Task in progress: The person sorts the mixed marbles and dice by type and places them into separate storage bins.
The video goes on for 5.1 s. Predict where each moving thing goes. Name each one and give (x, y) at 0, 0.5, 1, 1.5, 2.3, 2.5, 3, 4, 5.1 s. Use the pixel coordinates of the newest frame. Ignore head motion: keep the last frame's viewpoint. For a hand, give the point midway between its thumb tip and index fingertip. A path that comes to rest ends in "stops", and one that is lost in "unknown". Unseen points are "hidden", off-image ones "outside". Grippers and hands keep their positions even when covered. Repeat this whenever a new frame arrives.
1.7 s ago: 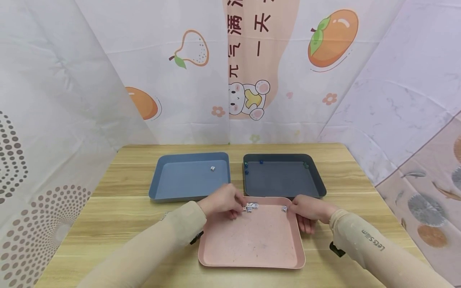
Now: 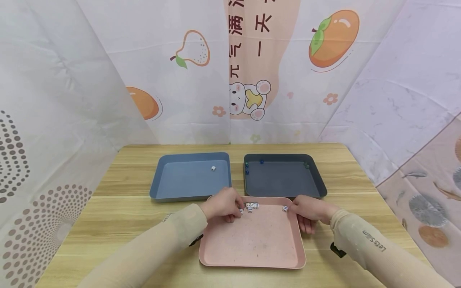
small white die: (241, 211) (241, 211) (236, 201) (224, 188) (207, 172) (206, 168) (204, 165) (209, 167) (212, 167)
left hand: (241, 216) (242, 216) (235, 206) (222, 191) (205, 173) (204, 171) (201, 167) (206, 168) (209, 169)

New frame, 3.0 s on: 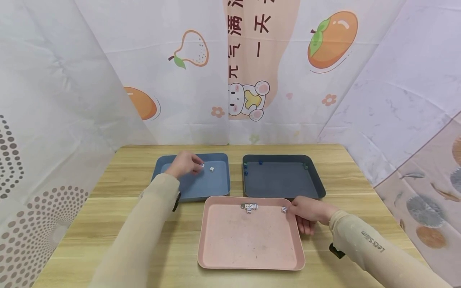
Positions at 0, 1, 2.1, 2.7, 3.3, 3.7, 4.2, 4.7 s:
left hand: (200, 168) (205, 169) (208, 170) (224, 181) (247, 208) (250, 214) stops

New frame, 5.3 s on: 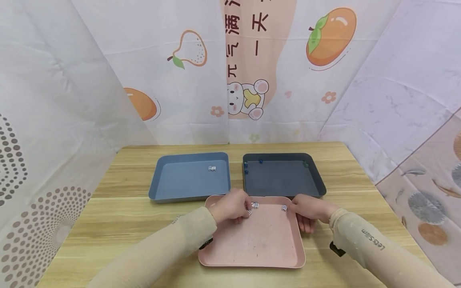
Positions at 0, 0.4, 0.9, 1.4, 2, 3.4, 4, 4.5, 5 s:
small white die: (249, 213) (245, 204) (239, 193) (222, 178) (204, 169) stops
left hand: (248, 217) (248, 214) (238, 197) (220, 181) (203, 169) (203, 169) (214, 172) (240, 191) (251, 206)

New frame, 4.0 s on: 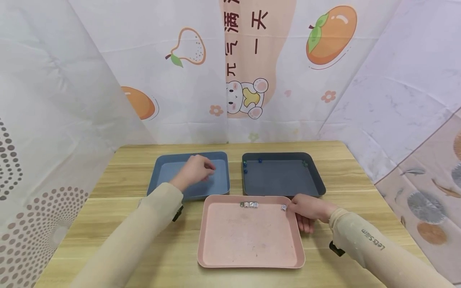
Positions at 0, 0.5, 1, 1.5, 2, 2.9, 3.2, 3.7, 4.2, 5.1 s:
small white die: (246, 204) (246, 204) (246, 205) (246, 205) (246, 206) (247, 206) (244, 200) (221, 179) (203, 168) (201, 166)
left hand: (213, 172) (240, 191) (251, 206) (249, 207) (245, 211) (246, 211) (242, 204) (220, 182) (201, 171) (198, 168)

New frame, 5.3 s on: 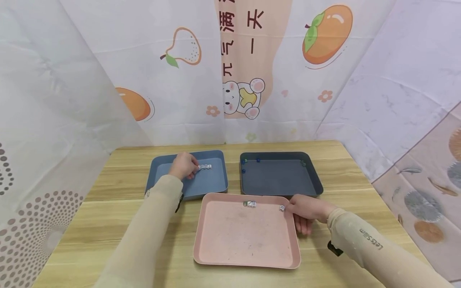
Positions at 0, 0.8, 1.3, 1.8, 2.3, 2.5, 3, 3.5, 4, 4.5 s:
small white die: (250, 204) (250, 204) (250, 204) (250, 204) (250, 204) (249, 205) (250, 208) (249, 208) (246, 201) (221, 182)
left hand: (196, 169) (204, 168) (233, 181) (252, 201) (249, 206) (250, 209) (249, 212) (248, 213) (244, 205) (220, 185)

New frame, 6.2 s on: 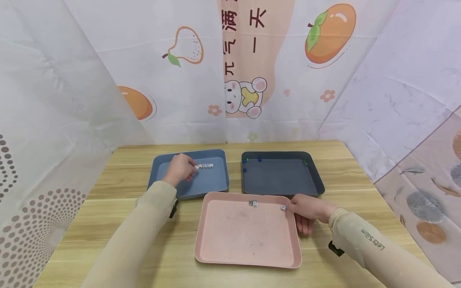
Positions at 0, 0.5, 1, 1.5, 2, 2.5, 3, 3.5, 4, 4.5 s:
left hand: (194, 170) (191, 169) (192, 169) (192, 169) (193, 168) (198, 165) (217, 167) (240, 181) (256, 194) (256, 205)

